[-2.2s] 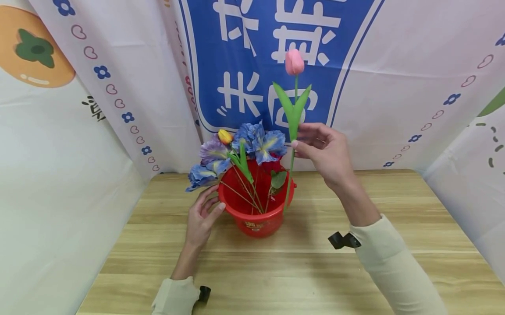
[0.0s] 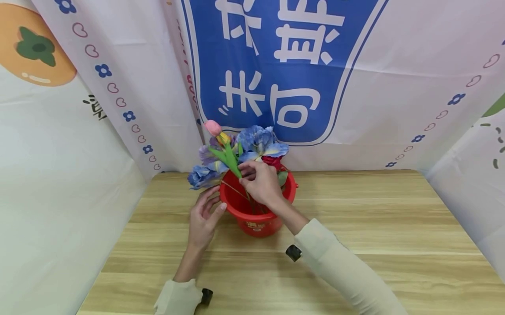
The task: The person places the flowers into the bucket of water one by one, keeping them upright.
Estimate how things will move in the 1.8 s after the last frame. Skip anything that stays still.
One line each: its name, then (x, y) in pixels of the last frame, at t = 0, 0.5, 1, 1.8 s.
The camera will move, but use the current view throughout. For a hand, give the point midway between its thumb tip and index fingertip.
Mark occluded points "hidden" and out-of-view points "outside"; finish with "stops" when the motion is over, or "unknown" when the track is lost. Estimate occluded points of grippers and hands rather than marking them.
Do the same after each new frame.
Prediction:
right hand: (232, 173) (232, 177) (245, 177) (317, 183)

